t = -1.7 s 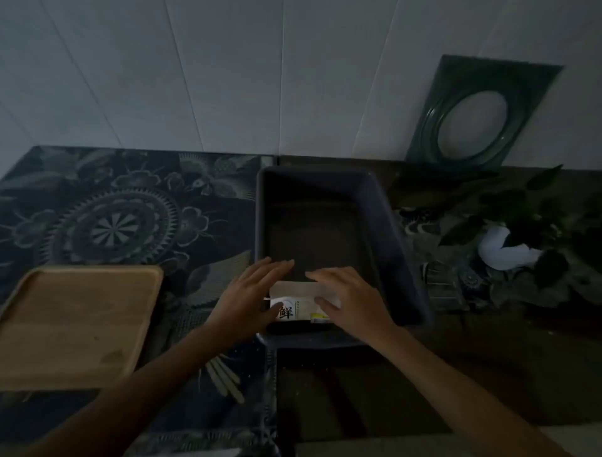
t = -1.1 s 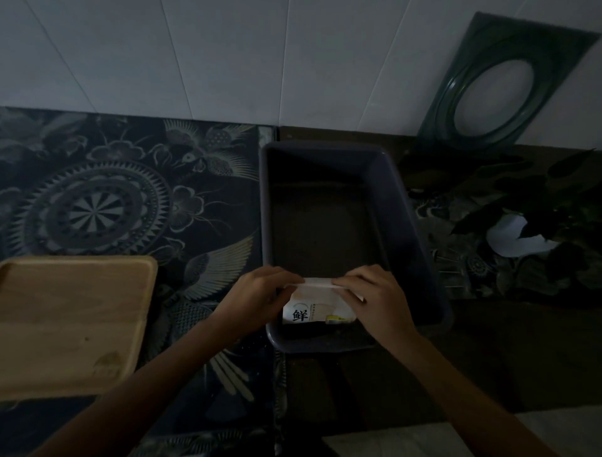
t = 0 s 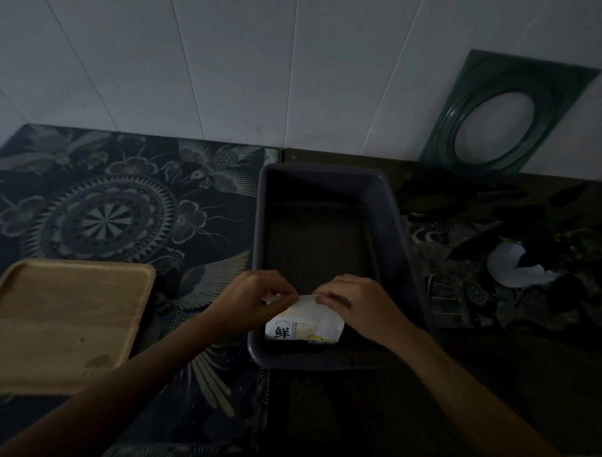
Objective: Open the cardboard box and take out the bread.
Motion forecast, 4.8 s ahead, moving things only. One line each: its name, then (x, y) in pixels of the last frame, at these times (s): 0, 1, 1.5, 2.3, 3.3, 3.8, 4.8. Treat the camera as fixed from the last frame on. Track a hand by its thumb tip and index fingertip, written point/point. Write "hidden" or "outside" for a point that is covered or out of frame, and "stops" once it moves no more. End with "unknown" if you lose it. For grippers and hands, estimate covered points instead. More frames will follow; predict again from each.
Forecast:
white paper bread bag: (303, 320) (304, 298) (308, 302) (303, 295) (298, 307) (302, 296) (306, 319)
left hand: (295, 296)/(296, 299) (297, 264)/(299, 263) (298, 261)/(301, 260) (292, 259)/(293, 261) (287, 261)/(293, 255) (286, 261)/(289, 257) (290, 286)/(296, 272)
right hand: (320, 298)/(314, 292) (311, 328)/(304, 323) (315, 368)/(313, 362) (289, 330)/(288, 283) (285, 324)/(285, 282) (295, 325)/(288, 274) (346, 276)/(361, 240)

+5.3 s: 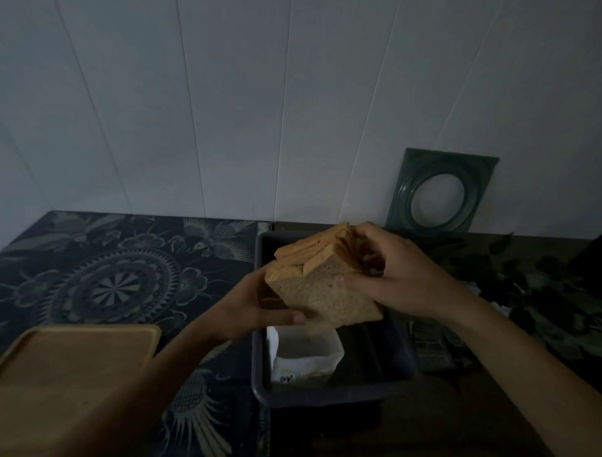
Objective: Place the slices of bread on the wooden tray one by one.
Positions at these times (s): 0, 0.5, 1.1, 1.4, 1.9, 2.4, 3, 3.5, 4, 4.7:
slice of brown bread: (325, 292) (289, 321) (165, 335) (108, 343) (62, 387) (67, 401) (70, 401) (65, 401) (45, 398) outside
left hand: (302, 318)/(306, 266) (259, 336)/(262, 300) (141, 350)/(156, 318) (85, 352)/(106, 330) (44, 390)/(57, 383) (52, 418)/(62, 400) (48, 411)/(62, 400) (48, 405)/(59, 398) (29, 401)/(40, 394) outside
right hand: (336, 278)/(336, 241) (304, 299)/(306, 265) (189, 322)/(204, 302) (136, 332)/(152, 323) (93, 379)/(119, 375) (98, 392)/(106, 387) (101, 394)/(114, 391) (100, 394)/(109, 392) (78, 396)/(89, 389) (2, 394)/(20, 390)

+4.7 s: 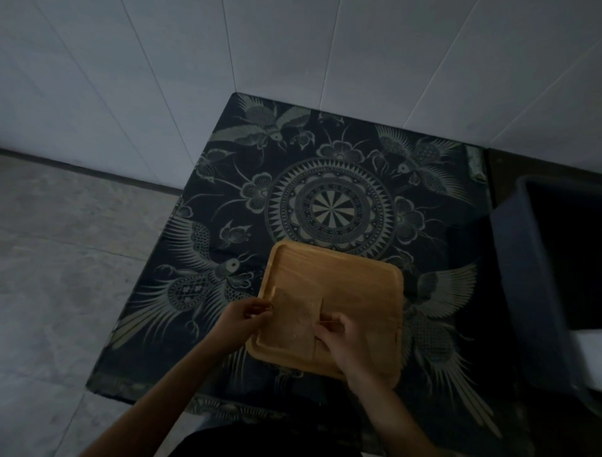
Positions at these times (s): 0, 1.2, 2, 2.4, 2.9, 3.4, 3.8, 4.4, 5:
slice of brown bread: (378, 347) (378, 347) (378, 347) (378, 347) (378, 347) (375, 342) (375, 344) (353, 328) (312, 279)
left hand: (269, 314)/(272, 306) (263, 314)/(272, 325) (265, 309)/(276, 310) (262, 314)/(275, 315) (308, 296)/(309, 288) (343, 335)/(338, 323) (350, 343)/(356, 335) (329, 322)/(334, 312) (291, 275)/(291, 268)
right hand: (311, 320)/(317, 316) (304, 326)/(312, 319) (305, 325)/(314, 315) (305, 324)/(313, 315) (350, 316)/(351, 309) (402, 335)/(400, 327) (395, 343)/(394, 336) (373, 325)/(373, 322) (330, 278)/(333, 278)

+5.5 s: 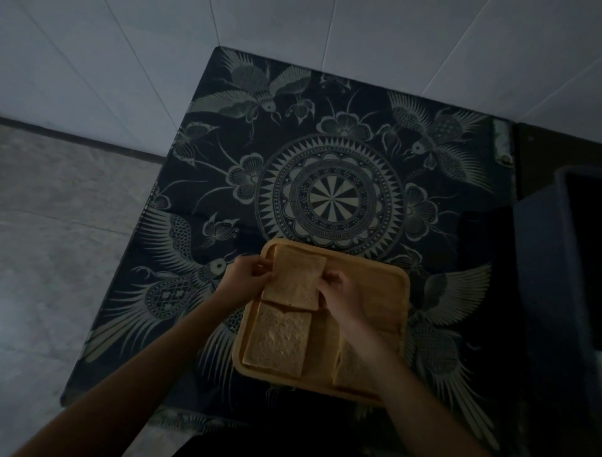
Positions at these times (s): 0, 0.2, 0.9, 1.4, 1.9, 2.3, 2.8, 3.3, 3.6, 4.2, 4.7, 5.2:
slice of brown bread: (354, 366) (354, 366) (354, 366) (354, 366) (359, 353) (358, 348) (355, 357) (357, 361) (365, 348) (376, 308) (369, 298) (371, 299)
left hand: (274, 274)/(274, 268) (268, 275)/(270, 271) (268, 276)/(274, 275) (301, 300)/(299, 278) (342, 341)/(336, 319) (349, 360)/(342, 340) (344, 366)/(341, 345) (344, 362)/(342, 342) (350, 355)/(349, 331) (361, 309)/(362, 293) (354, 297)/(356, 285) (354, 302)/(353, 284)
right hand: (315, 277)/(320, 275) (313, 280)/(316, 277) (311, 282)/(323, 265) (361, 304)/(375, 277) (399, 342)/(405, 327) (388, 362)/(385, 358) (386, 367)/(382, 359) (384, 370)/(381, 359) (389, 361)/(391, 347) (396, 315)/(399, 307) (391, 302)/(393, 292) (389, 305)/(387, 296)

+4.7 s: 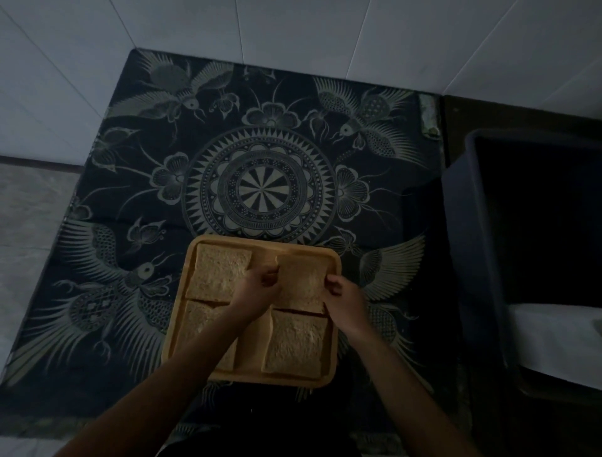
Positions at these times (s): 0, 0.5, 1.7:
left hand: (281, 283)/(284, 271) (280, 288)/(281, 270) (269, 329)/(263, 307)
right hand: (320, 283)/(326, 273) (316, 286)/(317, 278) (327, 335)/(324, 317)

